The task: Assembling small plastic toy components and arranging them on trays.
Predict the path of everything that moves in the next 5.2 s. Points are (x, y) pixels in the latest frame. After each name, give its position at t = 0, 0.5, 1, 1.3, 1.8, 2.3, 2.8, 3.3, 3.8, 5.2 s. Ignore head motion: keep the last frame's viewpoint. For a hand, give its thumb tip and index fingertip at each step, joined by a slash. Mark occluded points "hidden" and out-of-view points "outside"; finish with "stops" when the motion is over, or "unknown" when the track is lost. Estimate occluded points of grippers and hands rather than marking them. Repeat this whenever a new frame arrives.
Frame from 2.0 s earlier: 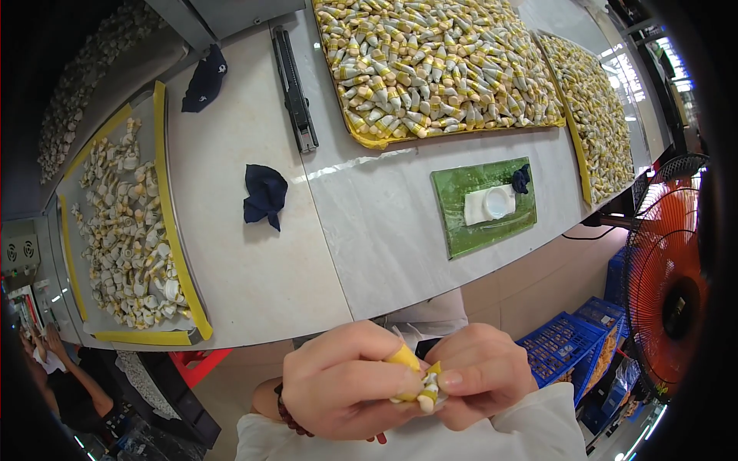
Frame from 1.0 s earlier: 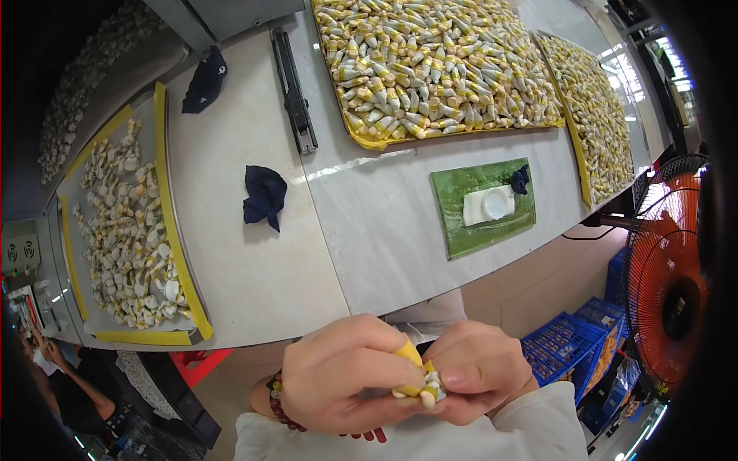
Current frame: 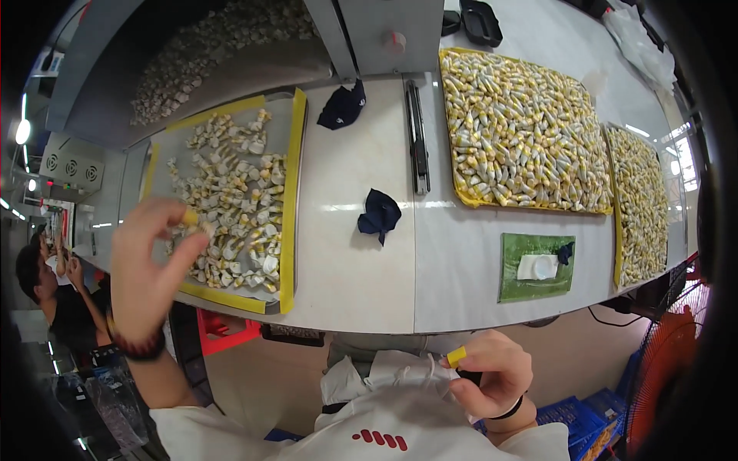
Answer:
white and yellow toy figure body: hidden hidden hidden hidden hidden (442, 365) (453, 360) (457, 356) (465, 373) (480, 387)
small yellow and white toy arm: hidden hidden hidden hidden hidden (550, 333) (549, 274) (557, 304) (485, 369) (488, 386)
left hand: (197, 244)/(181, 220) (231, 51)/(221, 39) (229, 62)/(230, 54) (200, 54)/(202, 52) (373, 446)/(392, 420) (447, 379)/(458, 358) (447, 375)/(475, 357) (446, 358)/(472, 351) (455, 352)/(480, 374) (475, 376)/(486, 389)
right hand: (448, 387)/(468, 366) (529, 370)/(538, 362) (556, 359)/(561, 358) (604, 328)/(616, 320) (588, 176)/(591, 165) (566, 325)/(567, 317) (565, 288)/(566, 275) (561, 312)/(566, 305) (504, 378)/(499, 367) (499, 386)/(495, 381)

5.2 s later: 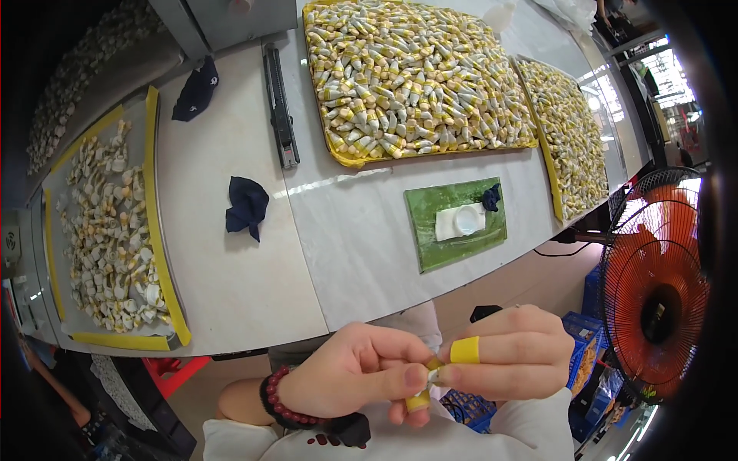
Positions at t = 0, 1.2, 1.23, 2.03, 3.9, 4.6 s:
white and yellow toy figure body: (429, 378) hidden hidden hidden (335, 343) (387, 342)
small yellow and white toy arm: hidden hidden hidden hidden (467, 233) (431, 350)
left hand: (418, 369)/(439, 376) (310, 339)/(338, 311) (312, 333)/(340, 307) (302, 330)/(332, 311) (314, 355)/(342, 317) (353, 349)/(393, 319)
right hand: (453, 370)/(445, 368) (584, 177)/(584, 150) (581, 175)/(580, 150) (600, 171)/(598, 166) (492, 246)/(485, 229) (441, 352)/(452, 350)

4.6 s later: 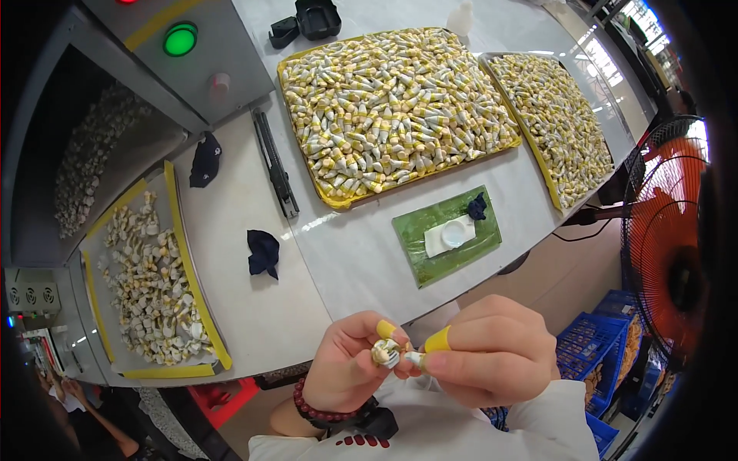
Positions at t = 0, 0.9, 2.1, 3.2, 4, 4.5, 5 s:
white and yellow toy figure body: (386, 354) (408, 392) (401, 382) (406, 390) (395, 374) (377, 381) hidden
small yellow and white toy arm: (415, 358) (420, 384) (395, 394) (407, 402) hidden hidden hidden
left hand: (354, 361)/(394, 334) (415, 404)/(405, 377) (412, 404)/(379, 379) (419, 413)/(396, 394) (403, 391)/(390, 374) (385, 387)/(368, 375) (122, 305)/(106, 299)
right hand: (431, 360)/(426, 358) (424, 381)/(434, 386) (405, 392)/(406, 374) (407, 398)/(413, 386) (406, 387)/(411, 376) (396, 396)/(399, 384) (391, 408)/(389, 398)

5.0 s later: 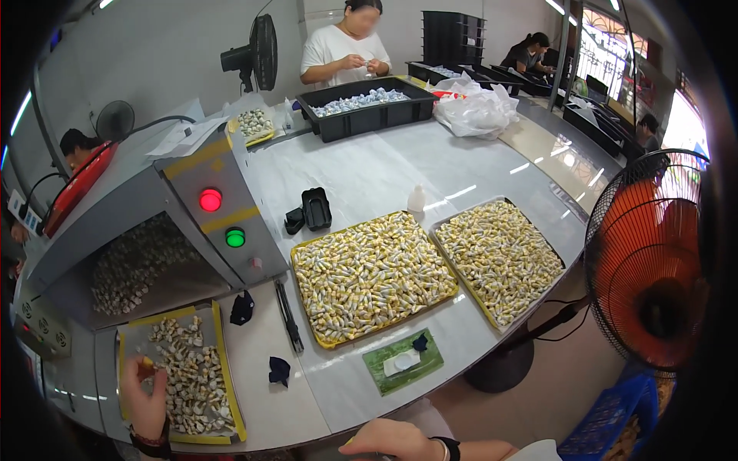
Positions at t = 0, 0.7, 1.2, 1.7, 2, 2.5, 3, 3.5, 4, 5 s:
white and yellow toy figure body: hidden hidden hidden hidden hidden hidden hidden (190, 340) outside (349, 442)
small yellow and white toy arm: hidden hidden hidden hidden hidden hidden hidden hidden (401, 262) (417, 363)
right hand: outside/(353, 453) outside outside outside (410, 445)/(402, 442) (453, 365)/(457, 367) (454, 367)/(461, 372) (460, 368)/(460, 353) (410, 268)/(402, 261) (430, 362)/(425, 357)

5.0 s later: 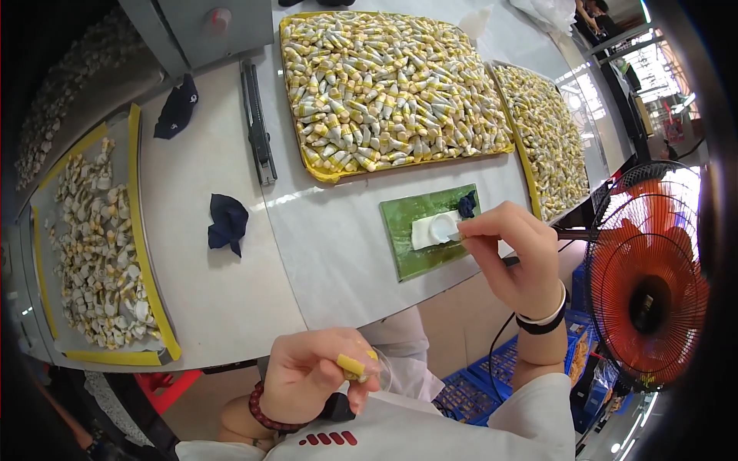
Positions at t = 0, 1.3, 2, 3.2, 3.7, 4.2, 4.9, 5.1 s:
white and yellow toy figure body: (356, 372) (390, 386) (399, 395) (405, 403) (408, 398) (405, 411) (351, 394) (356, 397)
small yellow and white toy arm: (454, 236) (404, 377) (408, 384) (412, 390) (418, 401) (424, 412) (362, 412) (368, 411)
left hand: (320, 367)/(365, 366) (365, 375)/(417, 390) (386, 376)/(421, 409) (401, 384)/(419, 419) (404, 405)/(423, 414) (402, 419)/(408, 387) (364, 420)/(364, 380) (364, 419)/(366, 377)
right hand: (471, 240)/(471, 231) (421, 372)/(413, 358) (440, 377)/(421, 369) (433, 385)/(420, 377) (441, 387)/(427, 379) (428, 403)/(427, 399) (575, 201)/(581, 185) (553, 178)/(557, 166)

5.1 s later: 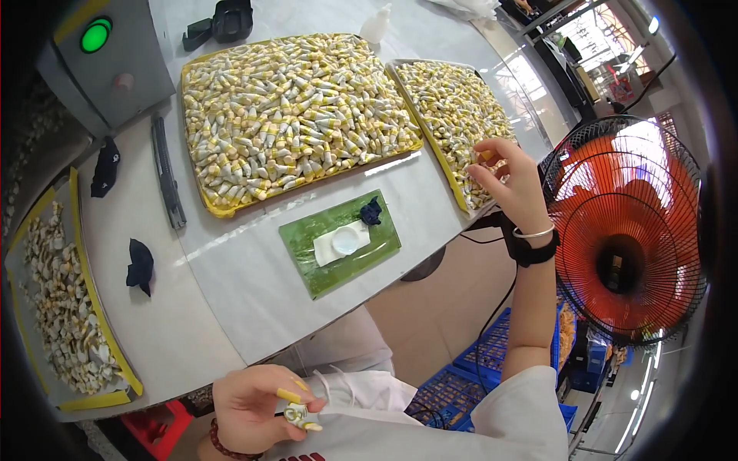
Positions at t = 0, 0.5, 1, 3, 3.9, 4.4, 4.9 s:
white and yellow toy figure body: (296, 414) (282, 414) (275, 417) (322, 426) (312, 414) stops
small yellow and white toy arm: (311, 426) (299, 429) (291, 434) (338, 436) (300, 423) (291, 432) (293, 430)
small yellow and white toy arm: hidden hidden (362, 249) (329, 418) (322, 422) (315, 432) (314, 429)
left hand: (309, 434)/(305, 394) (290, 439)/(289, 396) (276, 444)/(280, 400) (325, 442)/(308, 413) (330, 429)/(287, 401) (335, 443)/(293, 417) (333, 439)/(295, 415)
right hand: (479, 166)/(483, 152) (461, 236)/(440, 222) (390, 253)/(375, 242) (333, 418)/(343, 416) (322, 408)/(310, 394) (330, 429)/(324, 407) (331, 427)/(324, 411)

